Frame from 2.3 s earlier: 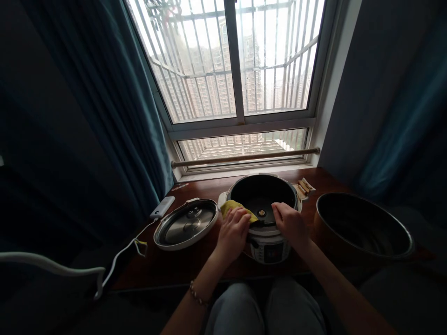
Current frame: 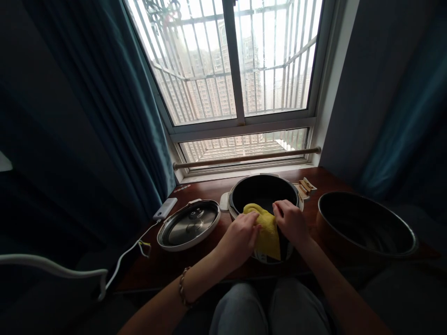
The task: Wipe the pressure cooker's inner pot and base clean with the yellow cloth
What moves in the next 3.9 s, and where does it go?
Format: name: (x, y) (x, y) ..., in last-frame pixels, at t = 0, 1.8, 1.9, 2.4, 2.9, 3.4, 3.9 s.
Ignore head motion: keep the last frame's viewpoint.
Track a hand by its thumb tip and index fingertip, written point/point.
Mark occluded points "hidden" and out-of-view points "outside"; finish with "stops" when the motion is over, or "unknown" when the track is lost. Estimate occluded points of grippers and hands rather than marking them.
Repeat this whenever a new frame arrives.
yellow cloth: (265, 229) (266, 175) (266, 176) (284, 183) (310, 170) (291, 194) (275, 216)
right hand: (274, 206)/(272, 207) (270, 178)/(264, 176) (271, 177)/(263, 174) (288, 183)/(283, 180) (324, 166)/(316, 166) (294, 199)/(287, 195) (266, 224)/(263, 218)

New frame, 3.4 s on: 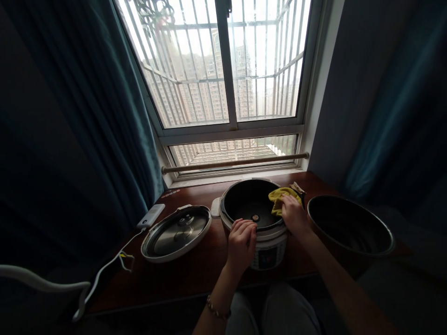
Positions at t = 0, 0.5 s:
yellow cloth: (282, 198) (267, 221)
left hand: (254, 230)/(261, 228) (246, 237)/(250, 220)
right hand: (285, 203)/(279, 199) (258, 230)/(255, 224)

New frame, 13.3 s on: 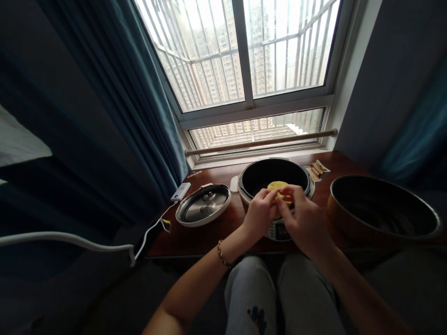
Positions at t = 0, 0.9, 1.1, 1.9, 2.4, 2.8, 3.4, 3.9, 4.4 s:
yellow cloth: (279, 191) (268, 166) (266, 162) (279, 177) (291, 193) (289, 188) (281, 170) (314, 196) (310, 215)
pressure cooker base: (276, 197) (274, 199) (273, 198) (272, 199) (272, 199) (274, 199) (273, 181) stops
left hand: (277, 203)/(283, 195) (262, 202)/(266, 203) (261, 202)/(266, 203) (261, 203)/(267, 204) (262, 205)/(265, 197) (265, 216)/(243, 198) (268, 203)/(251, 189) (267, 239)/(257, 222) (266, 239)/(261, 223)

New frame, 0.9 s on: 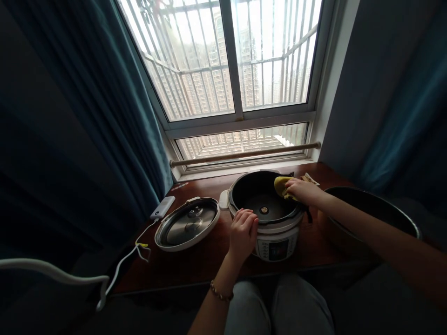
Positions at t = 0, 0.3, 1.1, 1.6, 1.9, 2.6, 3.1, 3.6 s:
yellow cloth: (260, 179) (258, 174) (271, 192) (285, 210) (282, 204) (273, 184) (307, 210) (303, 230)
pressure cooker base: (267, 215) (266, 214) (265, 216) (265, 215) (267, 215) (265, 194) stops
left hand: (255, 221)/(260, 221) (255, 221)/(259, 222) (255, 221)/(260, 223) (256, 224)/(259, 214) (258, 236)/(234, 216) (261, 220)/(243, 205) (261, 260)/(250, 242) (260, 260)/(253, 242)

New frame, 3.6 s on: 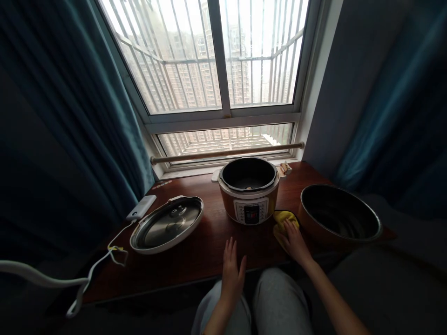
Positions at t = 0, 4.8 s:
dark inner pot: (339, 217) (245, 171)
left hand: (242, 258)/(236, 241) (198, 174)/(209, 169)
right hand: (282, 235)/(282, 222) (270, 162)/(270, 157)

